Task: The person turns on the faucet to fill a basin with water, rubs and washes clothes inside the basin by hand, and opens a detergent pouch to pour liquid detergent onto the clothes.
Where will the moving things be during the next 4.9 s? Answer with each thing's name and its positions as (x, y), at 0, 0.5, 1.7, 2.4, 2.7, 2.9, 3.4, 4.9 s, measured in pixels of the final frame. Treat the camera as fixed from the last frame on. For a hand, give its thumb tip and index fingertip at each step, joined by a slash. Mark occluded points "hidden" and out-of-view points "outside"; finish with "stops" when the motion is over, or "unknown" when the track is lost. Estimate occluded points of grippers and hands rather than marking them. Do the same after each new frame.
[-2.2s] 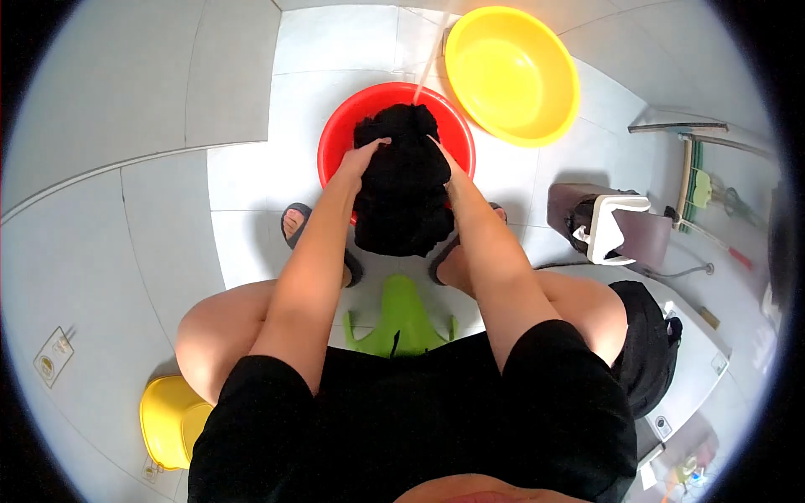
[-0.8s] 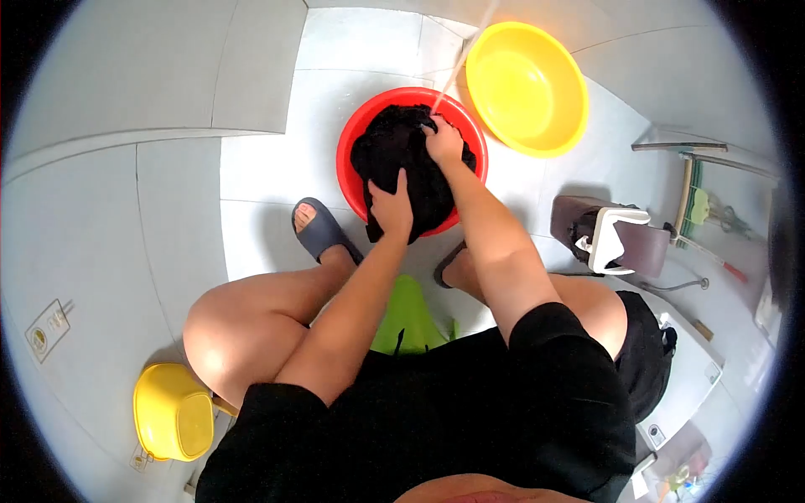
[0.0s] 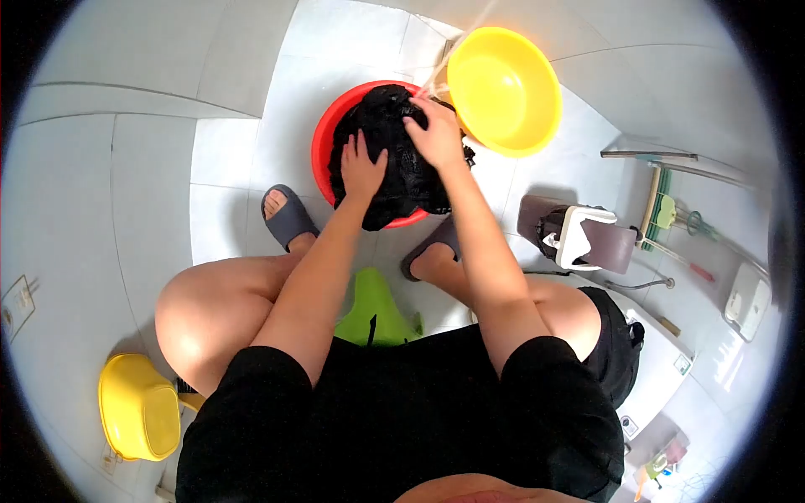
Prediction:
left hand: (385, 153)/(359, 131) (360, 146)/(334, 146) (384, 145)/(367, 126) (374, 152)/(359, 147) (339, 147)/(367, 142) (350, 145)/(364, 153) (386, 155)/(343, 141) (365, 132)/(339, 123)
right hand: (408, 120)/(415, 99) (370, 134)/(383, 105) (434, 108)/(432, 103) (416, 141)/(423, 140) (432, 158)/(409, 157) (431, 146)/(415, 154) (387, 154)/(435, 137) (408, 131)/(426, 117)

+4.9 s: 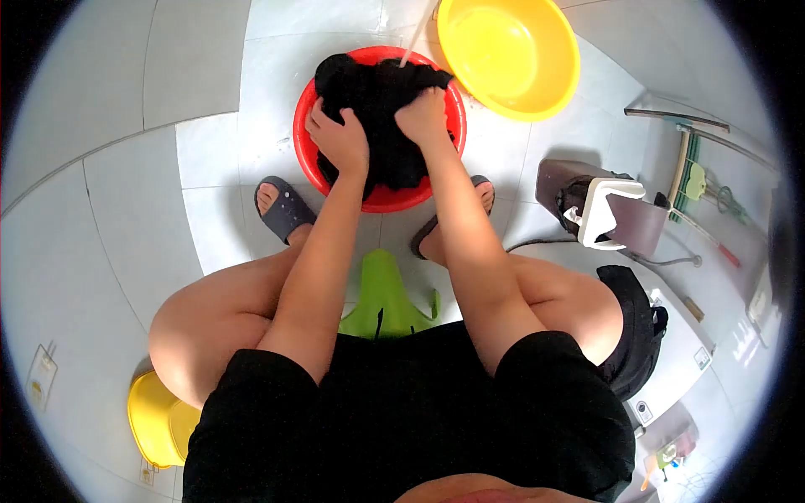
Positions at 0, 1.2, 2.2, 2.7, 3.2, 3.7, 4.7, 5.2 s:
black clothes: (380, 126) (378, 139) (375, 139) (374, 139) (371, 135) (370, 140) (384, 136) (363, 134)
left hand: (347, 112)/(318, 105) (382, 110)/(370, 76) (377, 169)/(348, 113) (376, 167)/(348, 103) (369, 167)/(321, 146) (336, 155)/(349, 148) (356, 119)/(356, 107) (347, 93)/(340, 71)
right hand: (398, 103)/(419, 83) (362, 149)/(357, 125) (386, 119)/(419, 87) (377, 132)/(411, 84) (391, 127)/(412, 85) (369, 103)/(386, 80) (391, 125)/(403, 104) (374, 115)/(390, 89)

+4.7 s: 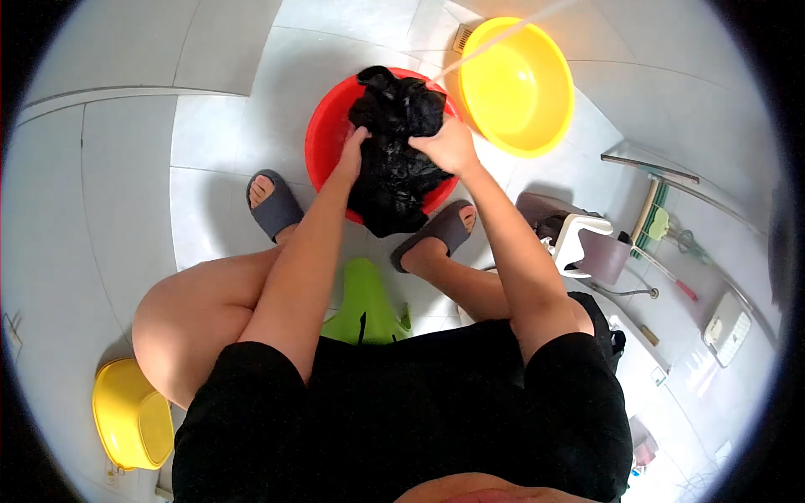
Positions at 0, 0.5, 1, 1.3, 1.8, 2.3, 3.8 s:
left hand: (368, 129)/(367, 117) (376, 104)/(376, 82) (391, 118)/(392, 94) (393, 136)/(388, 98) (376, 185)/(383, 113) (386, 164)/(380, 109) (397, 141)/(362, 111)
right hand: (411, 142)/(422, 125) (395, 129)/(415, 108) (394, 133)/(417, 116) (392, 132)/(409, 123) (384, 123)/(409, 102) (393, 116)/(405, 101) (410, 125)/(420, 111)

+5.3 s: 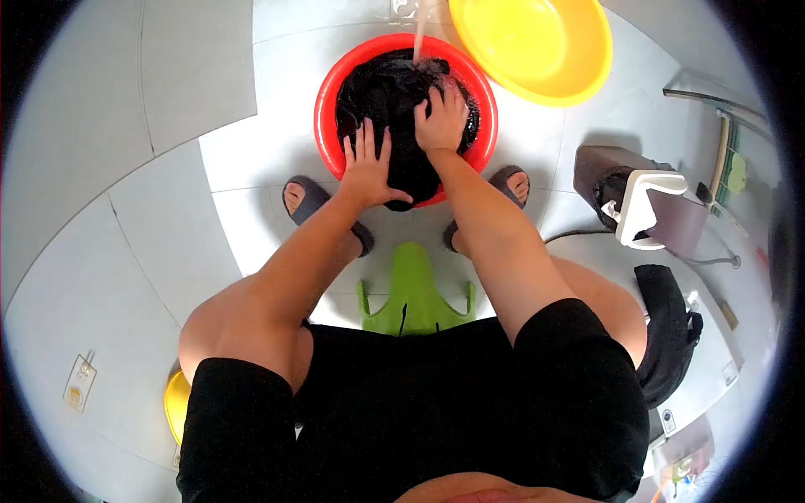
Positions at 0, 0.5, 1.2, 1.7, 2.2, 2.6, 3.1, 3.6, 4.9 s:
black clothes: (400, 121) (396, 111) (384, 113) (381, 103) (390, 161) (403, 271) stops
left hand: (410, 196)/(385, 129) (389, 157)/(385, 119) (387, 150)/(383, 119) (391, 146)/(387, 113) (397, 185)/(391, 146) (387, 224)/(390, 193) (403, 215)/(401, 201) (434, 209)/(434, 184) (188, 382)/(184, 369)
right hand: (424, 101)/(433, 89) (423, 101)/(433, 87) (400, 137)/(423, 107) (398, 114)/(424, 91) (418, 151)/(425, 111) (429, 208)/(425, 187) (433, 219)/(424, 208) (427, 261)/(433, 235) (210, 430)/(194, 421)

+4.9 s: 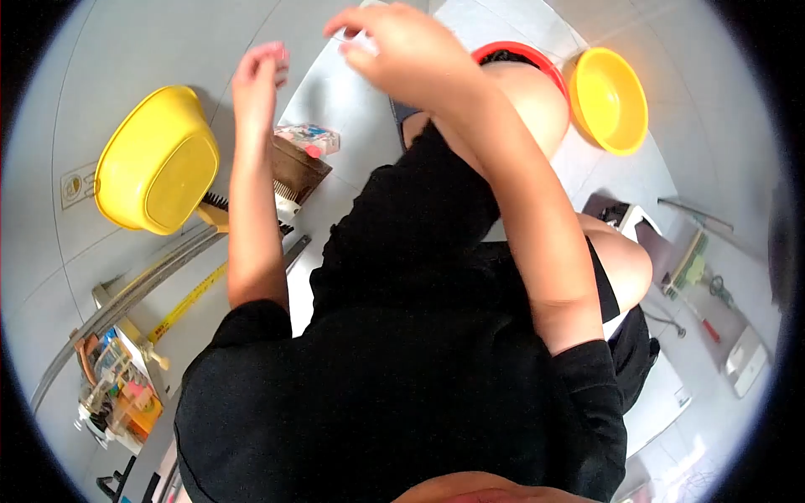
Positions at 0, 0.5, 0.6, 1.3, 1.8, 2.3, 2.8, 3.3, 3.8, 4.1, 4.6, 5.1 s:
floral detergent pouch: (308, 138) (306, 133) (306, 130) (687, 20) (674, 129) (660, 121) (640, 128) (644, 144) (642, 157) (648, 148) stops
pink screw cap: (313, 151) (312, 144) (314, 143) hidden hidden (654, 73) (652, 101) (648, 115) (649, 108) (657, 114) stops
left hand: (272, 54)/(279, 46) (292, 126)/(285, 131) (296, 126)/(289, 128) outside (649, 87)/(655, 80) (637, 81)/(638, 66) (636, 109)/(644, 97) (634, 118)/(632, 102) (643, 107)/(624, 98) (652, 108)/(636, 97) (640, 110)/(628, 98) (651, 114)/(649, 111)
right hand: (358, 39)/(341, 22) (352, 104)/(343, 96) (356, 98)/(347, 89) (601, 46)/outside (672, 108)/(670, 97) (678, 133)/(676, 122) (641, 115)/(637, 113) (636, 132)/(632, 131) (637, 129)/(632, 130) stops

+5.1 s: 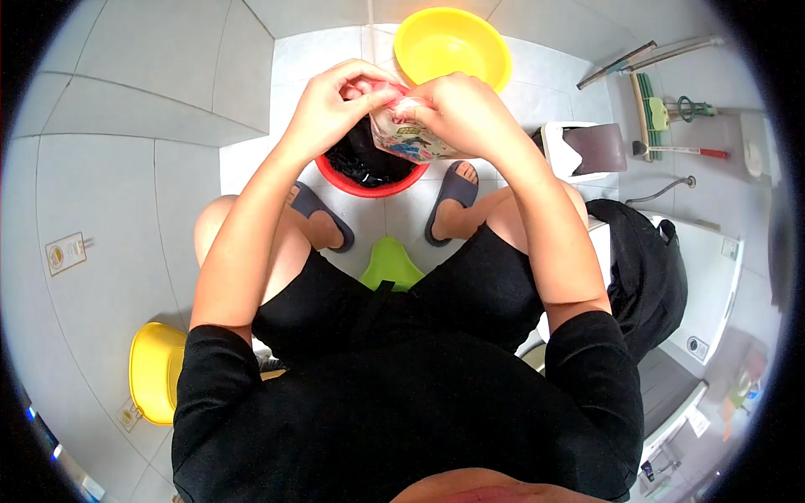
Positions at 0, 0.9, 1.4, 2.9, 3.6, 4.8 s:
floral detergent pouch: (411, 131) (417, 135) (418, 131) (422, 61) (437, 92) (450, 103)
pink screw cap: (382, 91) (386, 92) (377, 94) (312, 56) hidden hidden
left hand: (389, 94)/(394, 86) (393, 102)/(392, 73) (376, 106)/(385, 92) (374, 41)/(378, 34) (381, 76)/(391, 62) (381, 80)/(381, 77)
right hand: (403, 114)/(411, 109) (407, 113)/(418, 109) (420, 112)/(417, 112) (437, 111)/(426, 81) (468, 90)/(470, 85) (476, 100)/(488, 94)

